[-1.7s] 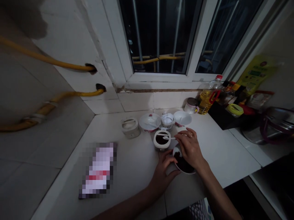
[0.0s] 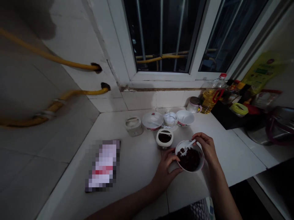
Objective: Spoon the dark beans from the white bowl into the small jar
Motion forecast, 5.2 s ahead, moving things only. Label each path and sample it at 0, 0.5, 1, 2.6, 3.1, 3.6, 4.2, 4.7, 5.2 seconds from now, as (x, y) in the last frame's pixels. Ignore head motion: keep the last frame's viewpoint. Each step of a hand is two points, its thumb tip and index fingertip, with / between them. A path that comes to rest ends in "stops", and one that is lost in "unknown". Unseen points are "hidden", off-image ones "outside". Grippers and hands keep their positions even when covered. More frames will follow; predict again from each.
small white plastic spoon: (188, 145) (189, 144) (192, 143) (188, 136) (177, 132) (189, 139) (190, 154) (188, 150) (189, 146)
left hand: (182, 168)/(179, 162) (181, 168)/(180, 161) outside/(209, 206) unknown
right hand: (194, 137)/(193, 138) (195, 136)/(194, 136) (200, 134)/(197, 134) (197, 128)/(195, 128) (187, 129)/(183, 128) (198, 137)/(194, 135) (199, 149)/(194, 151) (194, 144)/(191, 146) (197, 140)/(195, 141)

